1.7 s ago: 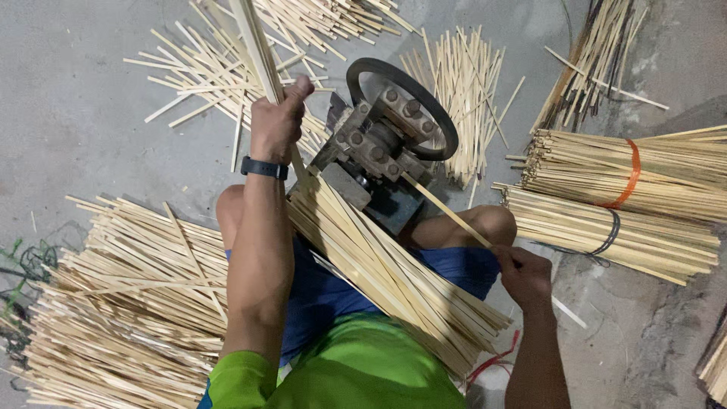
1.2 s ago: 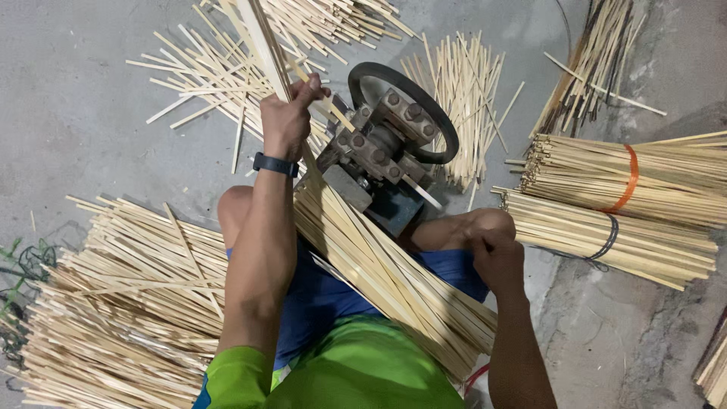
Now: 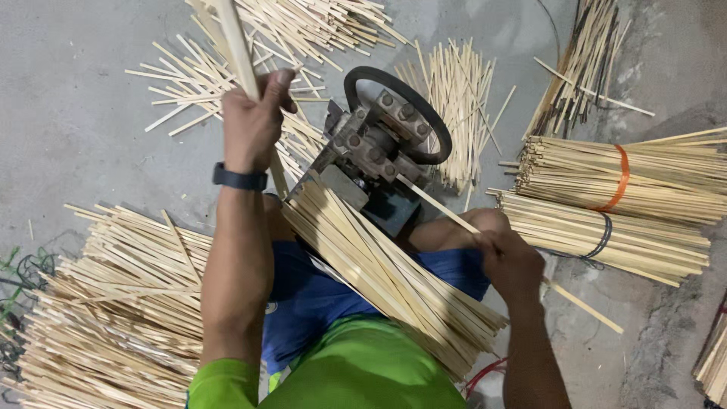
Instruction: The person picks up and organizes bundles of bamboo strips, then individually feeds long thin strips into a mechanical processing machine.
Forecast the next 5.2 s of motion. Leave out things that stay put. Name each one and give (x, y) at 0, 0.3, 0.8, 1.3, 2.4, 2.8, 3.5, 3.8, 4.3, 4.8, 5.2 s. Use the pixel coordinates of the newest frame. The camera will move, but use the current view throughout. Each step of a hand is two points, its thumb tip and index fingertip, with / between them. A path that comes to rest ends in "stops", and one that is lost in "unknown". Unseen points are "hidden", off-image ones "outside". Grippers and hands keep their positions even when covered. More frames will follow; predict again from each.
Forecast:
handful of long bamboo strips: (245, 74) (271, 83) (231, 73) (230, 84) (273, 88) (260, 77) (411, 115) (271, 73) (278, 81) (249, 57) (441, 209)
thin bamboo strip: (505, 250) (418, 193) hidden hidden hidden hidden hidden hidden hidden hidden hidden
thin bamboo strip: hidden hidden hidden hidden (414, 194) (309, 95) hidden hidden hidden hidden hidden
thin bamboo strip: hidden hidden hidden hidden hidden hidden (487, 238) (505, 256) hidden hidden hidden
left hand: (289, 72)/(296, 81) (312, 91)/(310, 103) (266, 68)/(283, 76) (244, 66)/(269, 81) (316, 94)/(316, 106) (294, 65)/(298, 75) (353, 131)/(380, 117) (303, 81)/(305, 93) (317, 85)/(312, 89) (271, 84)/(265, 60) (411, 169)/(443, 148)
right hand: (481, 238)/(485, 236) (449, 219)/(452, 217) (418, 269)/(423, 266) (412, 271)/(413, 255) (469, 234)/(468, 230) (441, 240)/(442, 238) (475, 236)/(474, 236) (468, 231)/(473, 227) (442, 232)/(448, 231) (423, 258)/(425, 255) (433, 252)/(433, 248)

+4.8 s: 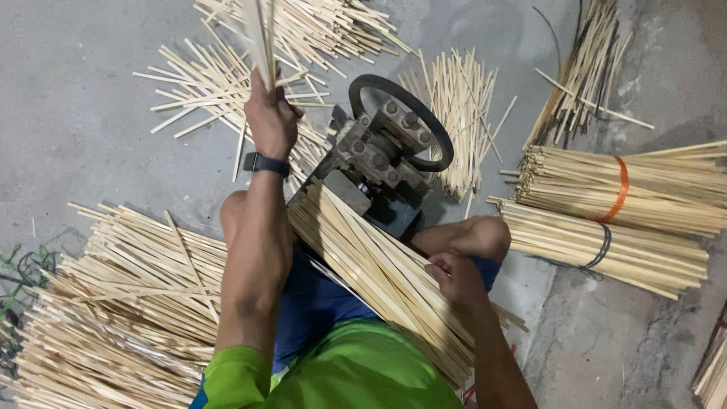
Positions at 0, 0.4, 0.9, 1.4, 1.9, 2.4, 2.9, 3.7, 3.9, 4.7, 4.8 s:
handful of long bamboo strips: (264, 62) (451, 221) (470, 226) (270, 79) (273, 84) (508, 175) (233, 73) (272, 97) (264, 97) (279, 88) (273, 70)
thin bamboo strip: hidden hidden hidden (486, 250) (325, 113) hidden hidden hidden hidden hidden hidden
thin bamboo strip: hidden hidden hidden hidden hidden hidden hidden (456, 267) (488, 267) (335, 121) (311, 79)
left hand: (284, 90)/(279, 66) (422, 180)/(456, 161) (431, 178)/(446, 155) (311, 75)/(307, 87) (309, 81)/(314, 91) (454, 198)/(462, 178) (269, 69)/(285, 77) (298, 91)/(307, 103) (295, 92)/(305, 103) (312, 79)/(320, 93) (309, 64)/(317, 69)
right hand: (428, 267)/(429, 264) (437, 262)/(438, 258) (486, 254)/(489, 250) (467, 234)/(467, 232) (444, 236)/(445, 233) (487, 201)/(483, 189) (501, 244)/(500, 242) (448, 266)/(450, 265) (496, 274)/(496, 271) (442, 237)/(447, 238) (443, 234)/(446, 232)

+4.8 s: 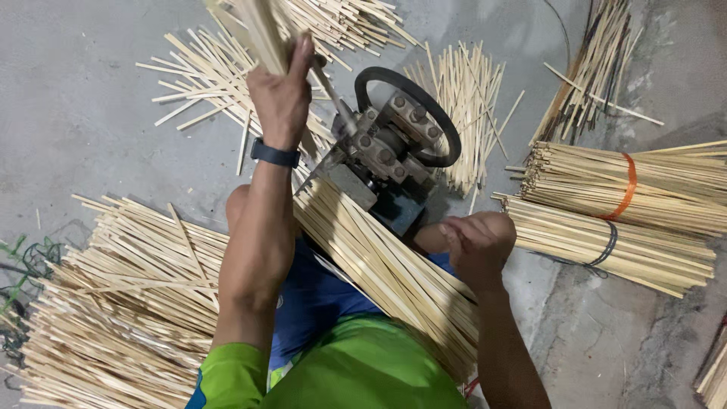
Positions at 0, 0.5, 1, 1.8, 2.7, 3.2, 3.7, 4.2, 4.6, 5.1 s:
handful of long bamboo strips: (273, 57) (486, 200) (272, 81) (277, 79) (285, 85) (285, 80) (484, 173) (275, 52) (294, 80) (298, 67)
thin bamboo strip: hidden (483, 226) (452, 214) hidden hidden hidden hidden hidden hidden hidden
thin bamboo strip: hidden hidden hidden hidden (498, 254) (341, 111) hidden hidden hidden hidden
thin bamboo strip: hidden hidden hidden hidden hidden hidden hidden (514, 253) (430, 197) (320, 86)
left hand: (311, 50)/(319, 55) (410, 181)/(418, 179) (312, 81)/(308, 83) (310, 78)/(311, 86) (324, 91)/(319, 100) (326, 91)/(326, 94) (406, 167)/(417, 155) (311, 57)/(312, 77) (329, 88)/(327, 95) (318, 68)/(332, 74)
right hand: (448, 225)/(451, 223) (475, 218)/(476, 213) (453, 213)/(458, 211) (425, 262)/(424, 259) (502, 257)/(503, 254) (456, 222)/(459, 224) (468, 215)/(474, 203) (485, 233)/(488, 234) (454, 216)/(455, 214) (421, 259)/(422, 255)

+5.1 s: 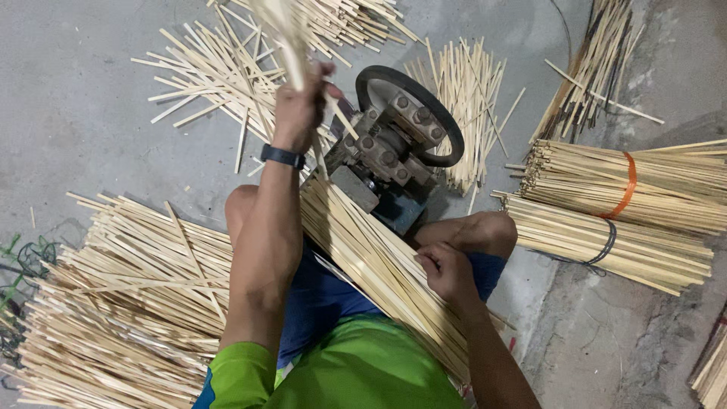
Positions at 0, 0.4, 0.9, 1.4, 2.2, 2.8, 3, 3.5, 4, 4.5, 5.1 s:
handful of long bamboo strips: (295, 66) (248, 71) (285, 77) (329, 50) (275, 63) (289, 77) (286, 76) (270, 71) (288, 79) (276, 71) (464, 174)
thin bamboo strip: hidden (498, 247) (415, 184) hidden hidden hidden hidden hidden hidden hidden hidden
thin bamboo strip: hidden hidden hidden hidden hidden hidden hidden (474, 263) (441, 208) (311, 82) hidden
left hand: (315, 67)/(330, 73) (265, 62)/(289, 74) (331, 91)/(318, 93) (349, 60)/(356, 41) (318, 68)/(320, 76) (321, 82)/(324, 93) (316, 78)/(323, 92) (309, 75)/(314, 91) (333, 93)/(324, 97) (315, 67)/(317, 77) (404, 180)/(404, 175)
right hand: (420, 258)/(421, 254) (501, 253)/(498, 250) (463, 224)/(465, 222) (445, 225)/(446, 213) (463, 222)/(465, 219) (419, 257)/(418, 255) (432, 259)/(432, 257) (466, 262)/(472, 259) (466, 225)/(465, 223) (447, 224)/(452, 226) (469, 226)/(472, 223)

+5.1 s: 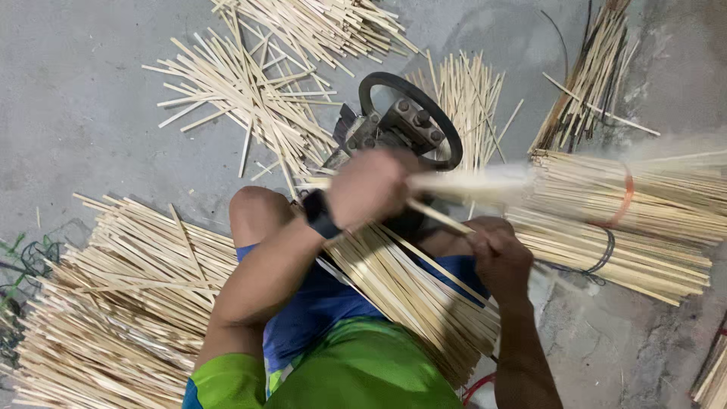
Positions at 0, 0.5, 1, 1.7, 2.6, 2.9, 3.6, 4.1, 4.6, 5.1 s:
handful of long bamboo strips: (466, 184) (290, 83) (277, 68) (288, 80) (545, 204) (366, 93) (298, 84) (341, 68) (481, 271) (299, 87)
thin bamboo strip: (483, 239) (435, 203) (314, 99) hidden hidden hidden hidden hidden hidden hidden
thin bamboo strip: hidden hidden (447, 276) (435, 202) hidden hidden hidden hidden hidden hidden
thin bamboo strip: hidden hidden hidden hidden hidden (497, 199) (391, 166) hidden hidden hidden
left hand: (407, 188)/(408, 183) (329, 97)/(322, 100) (310, 78)/(319, 86) (326, 97)/(315, 106) (449, 226)/(457, 214) (372, 129)/(357, 137) (333, 97)/(332, 106) (351, 78)/(355, 87) (398, 234)/(394, 232) (319, 144)/(320, 142)
right hand: (470, 237)/(473, 233) (441, 213)/(446, 209) (424, 268)/(424, 267) (454, 219)/(456, 218) (501, 192)/(490, 178) (519, 217)/(508, 228) (452, 221)/(456, 222) (445, 232)/(446, 221) (450, 235)/(453, 219) (468, 232)/(474, 224)

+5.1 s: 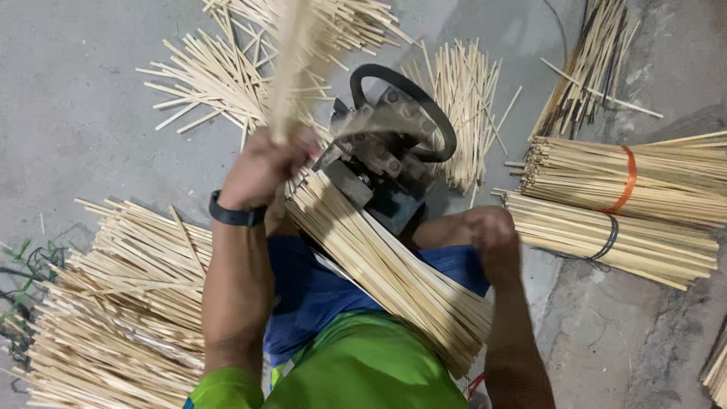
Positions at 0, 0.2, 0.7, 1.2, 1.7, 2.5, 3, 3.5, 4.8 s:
handful of long bamboo strips: (286, 85) (176, 96) (170, 103) (180, 102) (278, 82) (206, 62) (271, 75) (222, 56) (283, 82)
thin bamboo strip: hidden hidden hidden (480, 237) (330, 112) hidden hidden hidden hidden
thin bamboo strip: hidden hidden hidden hidden hidden (495, 237) (411, 182) hidden hidden
left hand: (310, 142)/(311, 140) (223, 101)/(248, 121) (225, 121)/(244, 136) (252, 133)/(253, 151) (314, 93)/(315, 102) (240, 66)/(257, 74) (313, 98)/(309, 104) (263, 48)/(270, 58) (317, 97)/(317, 111)
right hand: (471, 222)/(477, 214) (405, 246)/(406, 237) (415, 247)/(412, 243) (477, 230)/(477, 231) (429, 224)/(430, 221) (489, 238)/(493, 238) (446, 214)/(448, 209) (429, 247)/(434, 241) (423, 226)/(422, 224)

